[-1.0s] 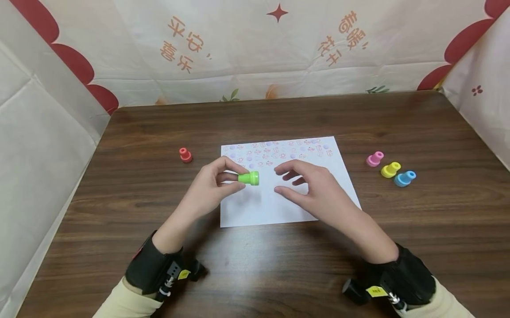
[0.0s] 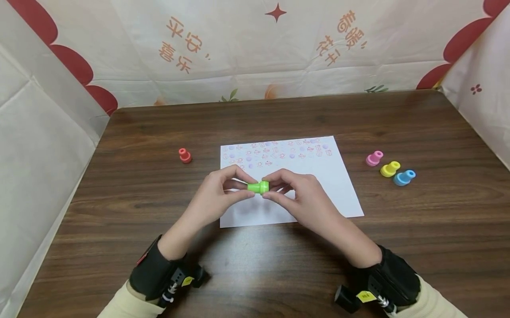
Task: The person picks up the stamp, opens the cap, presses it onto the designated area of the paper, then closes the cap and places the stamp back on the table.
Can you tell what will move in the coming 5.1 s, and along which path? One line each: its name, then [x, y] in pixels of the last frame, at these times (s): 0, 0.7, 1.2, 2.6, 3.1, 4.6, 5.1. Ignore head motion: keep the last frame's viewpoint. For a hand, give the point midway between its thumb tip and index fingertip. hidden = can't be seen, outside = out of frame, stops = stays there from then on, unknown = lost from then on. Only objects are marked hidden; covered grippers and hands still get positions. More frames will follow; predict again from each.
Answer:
green stamp: [257, 187] [236, 174] [255, 160] [286, 157] [287, 158] stops
green stamp cap: [267, 186] [298, 179] [306, 183] stops
left hand: [261, 189] [240, 175] [261, 160] [297, 155] stops
right hand: [271, 189] [303, 182] [311, 184] stops

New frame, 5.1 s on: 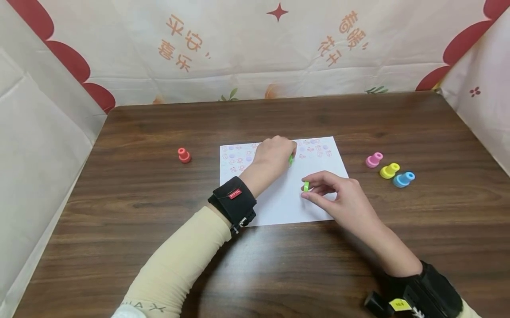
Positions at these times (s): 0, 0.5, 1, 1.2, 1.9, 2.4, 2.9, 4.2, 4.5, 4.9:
green stamp: [291, 160] [292, 159] [293, 155] [293, 145] [278, 176] [277, 185] [277, 187] [315, 180] [346, 173] [372, 169]
green stamp cap: [306, 186] [307, 187] [311, 184] [312, 182] [298, 180] [288, 184] [286, 187] [323, 184] hidden hidden
left hand: [298, 157] [299, 158] [300, 153] [303, 148] [287, 176] [285, 185] [286, 188] [259, 187] [240, 182] [219, 178]
right hand: [311, 189] [313, 189] [316, 187] [317, 185] [304, 184] [293, 188] [290, 191] [320, 184] [350, 176] [378, 173]

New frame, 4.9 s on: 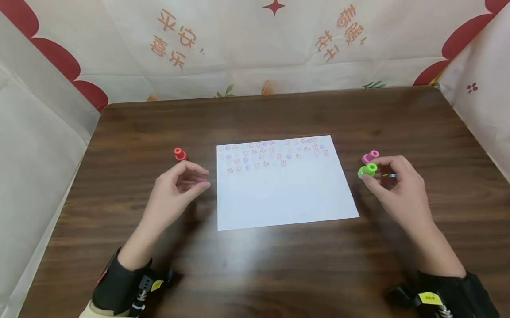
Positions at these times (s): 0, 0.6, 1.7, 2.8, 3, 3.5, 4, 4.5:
green stamp: [368, 170] [375, 180] stops
red stamp: [180, 155] [180, 155] [181, 154] [191, 157] [198, 157] [219, 163] [237, 178] [249, 192]
red stamp cap: hidden hidden hidden [198, 159] [205, 158] [227, 163] [245, 178] [257, 191]
left hand: [215, 179] [197, 176] [192, 154] [198, 158] [203, 159] [220, 167] [238, 180] [252, 194]
right hand: [374, 172] [387, 180] [392, 171] [349, 168] [348, 167] [334, 166] [299, 180] [264, 193]

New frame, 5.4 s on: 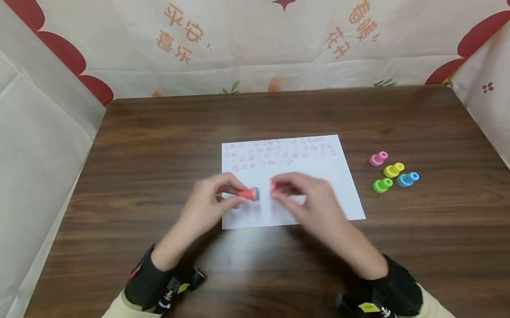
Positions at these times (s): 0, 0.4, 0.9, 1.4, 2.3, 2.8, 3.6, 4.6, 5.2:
red stamp: [249, 193] [229, 185] [244, 173] [267, 158] [303, 152] [299, 155] [302, 162] stops
red stamp cap: [273, 187] [306, 177] [317, 182] [322, 185] [327, 186] [329, 186] [328, 188] [328, 194] [328, 195]
left hand: [250, 197] [233, 188] [247, 175] [271, 158] [316, 153] [313, 158] stops
right hand: [284, 189] [313, 181] [324, 185] [329, 189] [334, 189] [336, 190] [335, 192] [336, 197] [334, 197]

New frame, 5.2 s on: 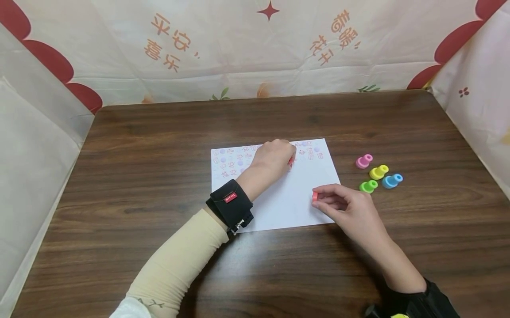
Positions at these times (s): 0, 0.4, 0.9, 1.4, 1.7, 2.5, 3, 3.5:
red stamp: [292, 163] [290, 151] [275, 178] [274, 192] [274, 193] [275, 200] [319, 166] [395, 141]
red stamp cap: [315, 197] [317, 190] [301, 186] [287, 192] [286, 194] [285, 201] [326, 170] hidden
left hand: [297, 162] [303, 155] [285, 179] [285, 193] [284, 195] [286, 202] [268, 187] [242, 183]
right hand: [321, 199] [324, 195] [308, 189] [293, 196] [291, 197] [286, 202] [326, 171] [396, 140]

